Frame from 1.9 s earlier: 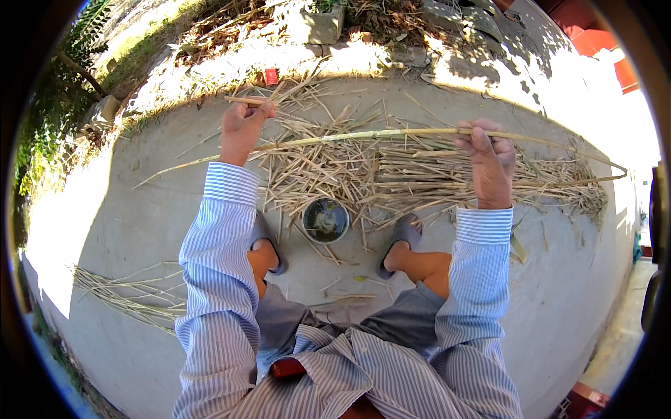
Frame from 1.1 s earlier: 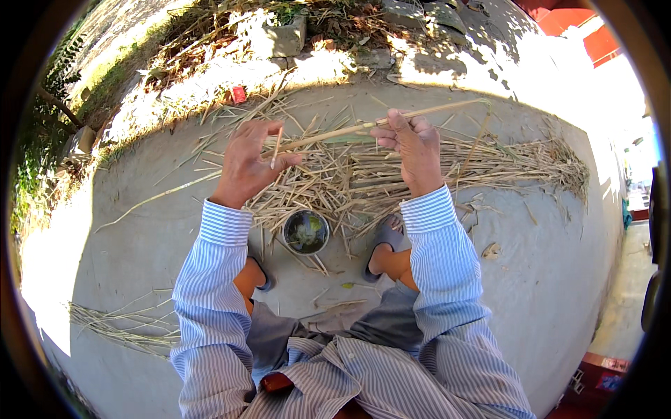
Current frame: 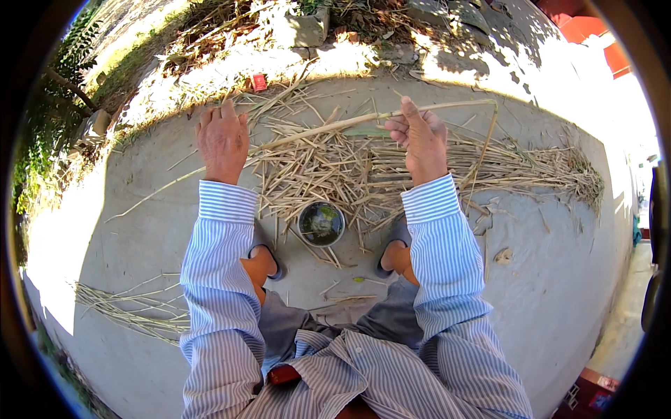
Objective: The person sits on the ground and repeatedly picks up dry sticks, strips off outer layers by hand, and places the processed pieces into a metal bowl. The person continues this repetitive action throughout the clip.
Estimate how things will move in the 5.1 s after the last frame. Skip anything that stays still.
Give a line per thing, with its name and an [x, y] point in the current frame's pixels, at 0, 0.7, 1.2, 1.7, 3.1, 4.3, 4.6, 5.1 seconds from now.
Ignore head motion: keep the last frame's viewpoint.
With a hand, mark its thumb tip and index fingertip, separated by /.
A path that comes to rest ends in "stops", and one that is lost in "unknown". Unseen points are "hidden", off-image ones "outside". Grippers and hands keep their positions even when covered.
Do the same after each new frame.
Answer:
long dry reed stalk: [335, 126] [336, 125] [353, 127] [361, 117] [382, 133] [370, 121] [373, 119] [363, 111]
left hand: [249, 107]/[233, 112] [299, 143]/[297, 135] [278, 115]/[261, 102] [290, 146]/[285, 142] [362, 142]/[356, 139] [277, 107]/[276, 108] [321, 127]/[313, 118] [262, 134]/[258, 125]
right hand: [407, 98]/[403, 112] [409, 96]/[405, 110] [394, 103]/[391, 116] [443, 103]/[435, 102] [417, 126]/[415, 125] [434, 112]/[429, 112] [429, 105]/[425, 108] [445, 106]/[436, 108]

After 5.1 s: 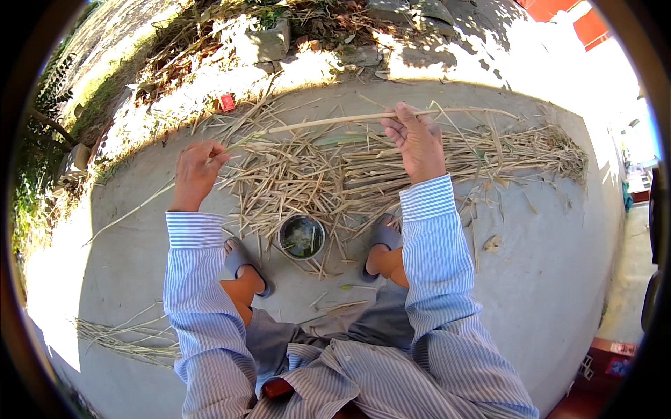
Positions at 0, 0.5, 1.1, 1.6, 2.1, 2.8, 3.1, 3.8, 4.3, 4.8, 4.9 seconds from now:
long dry reed stalk: [320, 123] [321, 133] [319, 142] [321, 140] [322, 140] [352, 127] [360, 110] [362, 106] [375, 113] [333, 128] [329, 129]
left hand: [227, 158]/[222, 149] [306, 142]/[302, 132] [243, 123]/[226, 114] [245, 125]/[243, 122] [304, 154]/[296, 145] [284, 155]/[277, 147] [248, 155]/[243, 152] [216, 149]/[214, 152] [204, 159]/[202, 161] [237, 157]/[235, 157] [241, 156]/[237, 151]
right hand: [402, 105]/[396, 108] [355, 117]/[346, 120] [363, 119]/[360, 125] [370, 116]/[366, 123] [357, 119]/[348, 127] [434, 104]/[425, 104] [483, 112]/[474, 108] [471, 109]/[459, 111] [517, 131]/[508, 129] [389, 122]/[383, 118] [379, 120]/[373, 116]

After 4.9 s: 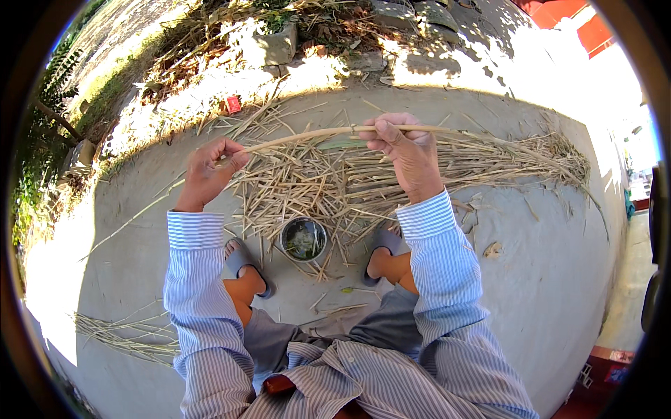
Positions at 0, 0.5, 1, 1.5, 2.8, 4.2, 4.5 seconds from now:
long dry reed stalk: [333, 131] [338, 134] [322, 134] [315, 127] [316, 128] [329, 135] [319, 139]
left hand: [247, 156]/[243, 150] [270, 140]/[264, 140] [225, 127]/[210, 118] [239, 151]/[234, 147] [261, 149]/[255, 147] [226, 114]/[223, 117] [306, 142]/[301, 130]
right hand: [383, 123]/[377, 120] [379, 115]/[375, 115] [390, 115]/[386, 115] [381, 118]/[371, 119] [367, 119]/[361, 120] [367, 122]/[358, 130] [341, 125]/[332, 134]

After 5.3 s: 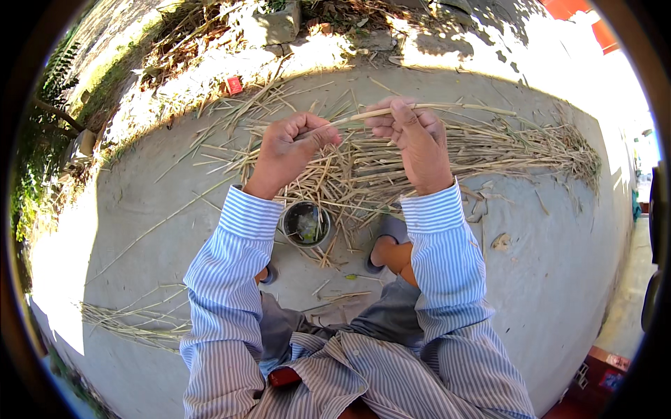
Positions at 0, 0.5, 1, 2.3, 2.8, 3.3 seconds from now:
long dry reed stalk: [351, 118] [359, 124] [374, 127] [362, 125] [357, 135] [366, 108]
left hand: [333, 132]/[332, 134] [339, 142]/[329, 133] [361, 145]/[357, 144] [300, 140]/[297, 138] [336, 149]/[329, 137] [320, 141]/[314, 140]
right hand: [402, 100]/[385, 103] [410, 101]/[390, 100] [405, 110]/[392, 110] [442, 103]/[426, 106] [382, 123]/[379, 122] [397, 103]/[392, 103]

